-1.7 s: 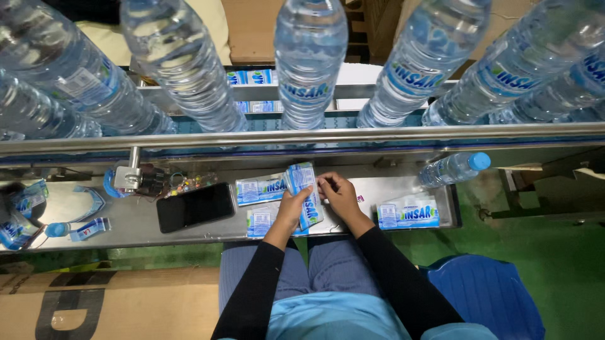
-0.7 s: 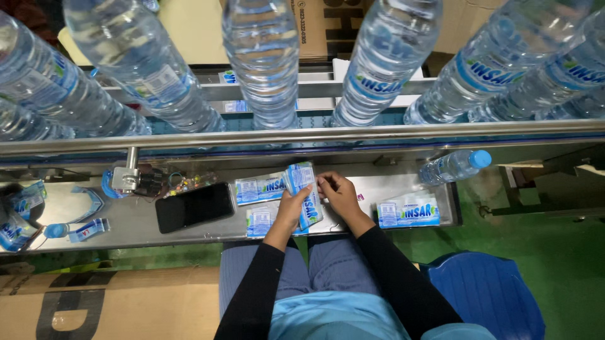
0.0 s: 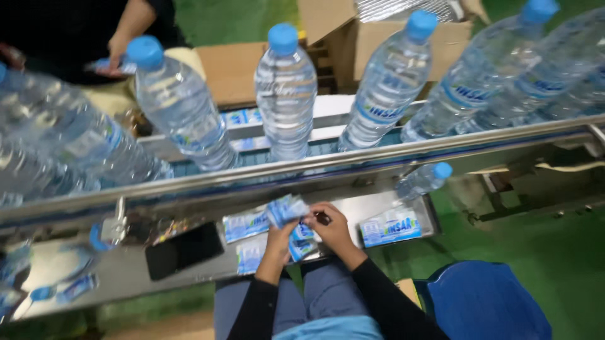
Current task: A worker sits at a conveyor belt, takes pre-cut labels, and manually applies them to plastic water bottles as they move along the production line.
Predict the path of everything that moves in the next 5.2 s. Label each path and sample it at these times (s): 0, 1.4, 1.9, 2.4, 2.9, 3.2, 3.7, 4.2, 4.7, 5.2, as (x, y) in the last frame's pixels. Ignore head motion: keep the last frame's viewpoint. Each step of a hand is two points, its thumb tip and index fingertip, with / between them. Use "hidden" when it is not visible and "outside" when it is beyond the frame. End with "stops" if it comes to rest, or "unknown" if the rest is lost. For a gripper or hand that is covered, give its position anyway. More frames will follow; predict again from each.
blue label sleeve: (288, 210) (361, 83) (394, 96) (450, 103) stops
blue label sleeve: hidden hidden hidden hidden hidden hidden hidden (308, 225) (310, 28) (346, 76)
left hand: (304, 216)/(297, 211) (295, 216)/(304, 213) (300, 220)/(303, 214) (304, 224)/(304, 215) (297, 217)/(296, 220) (298, 218)/(296, 220) (299, 219)/(295, 218) (302, 220)/(295, 223) (291, 218)/(301, 215) (292, 218)/(302, 216)
right hand: (306, 219)/(310, 210) (376, 78)/(416, 10) (406, 90)/(461, 23) (397, 146)/(465, 128) (297, 221)/(299, 212) (299, 218)/(297, 214) (299, 217)/(296, 212) (318, 210)/(321, 208) (338, 44)/(323, 33) (344, 72)/(360, 3)

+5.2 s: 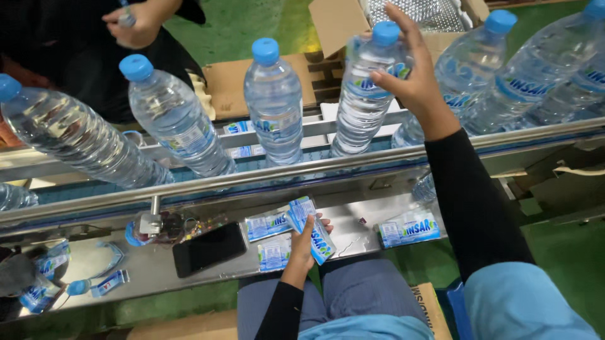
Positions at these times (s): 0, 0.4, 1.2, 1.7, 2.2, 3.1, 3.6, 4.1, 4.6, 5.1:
blue label sleeve: (378, 71) (420, 66) (600, 74) (600, 74) (600, 74) (600, 74) (600, 74) (600, 74) (600, 74) hidden
blue label sleeve: hidden hidden hidden hidden (319, 205) (325, 207) (341, 34) (351, 72) (385, 87) (530, 85)
left hand: (311, 216)/(320, 215) (315, 218)/(320, 216) (324, 222)/(318, 220) (316, 217)/(323, 220) (321, 218)/(314, 223) (312, 208)/(308, 220) (311, 212)/(325, 214) (312, 213)/(326, 215) (310, 214)/(323, 215) (317, 224)/(319, 211)
right hand: (370, 72)/(387, 9) (406, 67)/(452, 9) (324, 237)/(329, 194) (334, 211)/(332, 206) (330, 215)/(330, 211) (336, 207)/(337, 205) (348, 54)/(356, 59) (337, 59)/outside (374, 83)/(430, 21) (402, 112)/(485, 71)

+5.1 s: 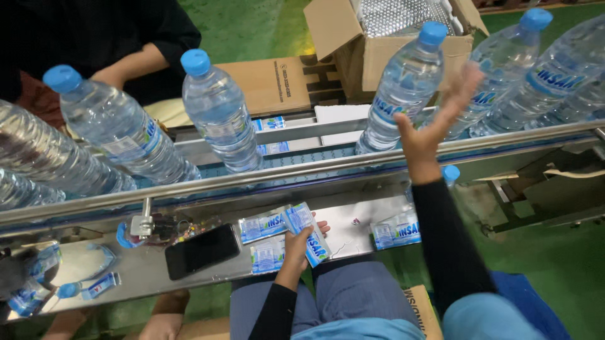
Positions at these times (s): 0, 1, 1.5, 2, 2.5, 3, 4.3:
blue label sleeve: hidden hidden hidden hidden (315, 212) (321, 211) (310, 101)
left hand: (313, 227)/(315, 214) (319, 222)/(310, 221) (318, 220)/(311, 220) (315, 220)/(311, 222) (313, 217)/(303, 219) (308, 214)/(300, 219) (302, 214)/(307, 214)
right hand: (396, 116)/(477, 76) (320, 213)/(316, 211) (317, 213)/(315, 211) (315, 231)/(314, 211) (322, 211)/(320, 212) (338, 205)/(338, 202) (312, 94)/(335, 29)

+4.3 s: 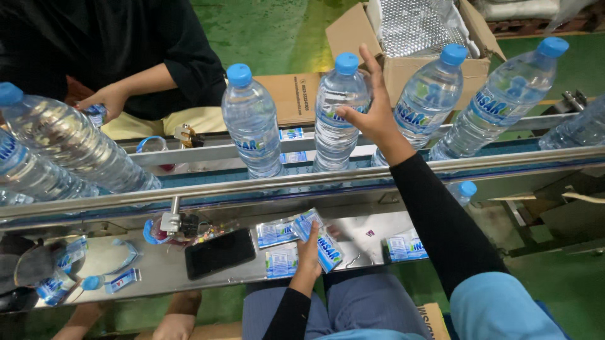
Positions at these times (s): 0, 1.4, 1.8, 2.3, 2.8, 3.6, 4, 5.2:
blue label sleeve: (340, 111) (419, 119) (445, 114) (477, 117) (477, 117) (477, 117) (477, 117) hidden
blue label sleeve: hidden hidden hidden hidden hidden (338, 214) (345, 59) (387, 119)
left hand: (317, 223)/(321, 224) (313, 221)/(323, 222) (313, 223)/(323, 224) (330, 234)/(321, 230) (330, 227)/(318, 226) (319, 225)/(316, 230) stops
right hand: (339, 106)/(363, 49) (396, 115)/(474, 86) (422, 108)/(503, 76) (328, 229)/(329, 211) (328, 234)/(327, 218) (355, 201)/(354, 202) (344, 60)/(345, 55) (370, 132)/(440, 76)

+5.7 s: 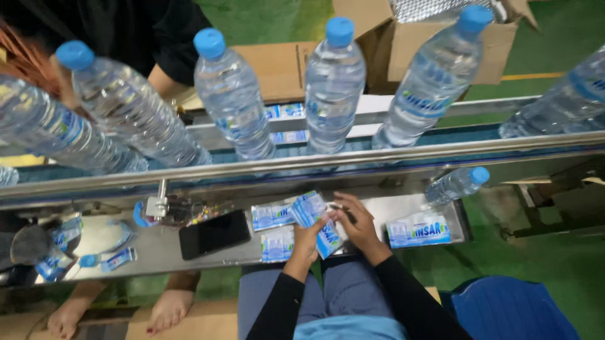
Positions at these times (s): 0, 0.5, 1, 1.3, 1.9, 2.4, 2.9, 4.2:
blue label sleeve: hidden hidden hidden hidden hidden (316, 206) (396, 82) (443, 83)
left hand: (329, 215)/(322, 210) (333, 210)/(326, 212) (329, 211)/(325, 210) (326, 212)/(325, 209) (325, 212)/(323, 209) (323, 209)/(319, 210) (310, 206)/(324, 206) (309, 205)/(322, 205)
right hand: (337, 210)/(333, 202) (336, 205)/(333, 201) (336, 206)/(333, 201) (336, 206)/(332, 202) (338, 202)/(332, 200) (329, 210)/(330, 203) (411, 95)/(413, 85) (413, 89)/(488, 27)

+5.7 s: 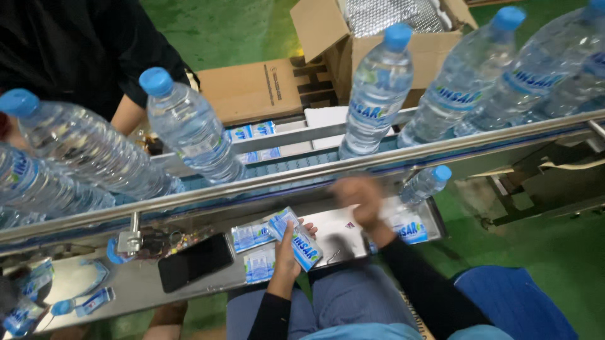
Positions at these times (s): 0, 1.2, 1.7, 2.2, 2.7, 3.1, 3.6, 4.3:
blue label sleeve: hidden hidden hidden (320, 208) (279, 45) (294, 67) (334, 96) (372, 112)
left hand: (291, 221)/(303, 220) (307, 226)/(300, 224) (309, 226)/(302, 225) (309, 221)/(302, 227) (294, 223)/(301, 218) (293, 222)/(300, 219) (288, 222)/(298, 219) (307, 228)/(303, 224)
right hand: (338, 212)/(339, 197) (313, 207)/(313, 211) (306, 235)/(305, 222) (336, 196)/(337, 201) (272, 50)/(270, 38) (283, 65)/(297, 25) (328, 99)/(355, 31) (349, 177)/(348, 167)

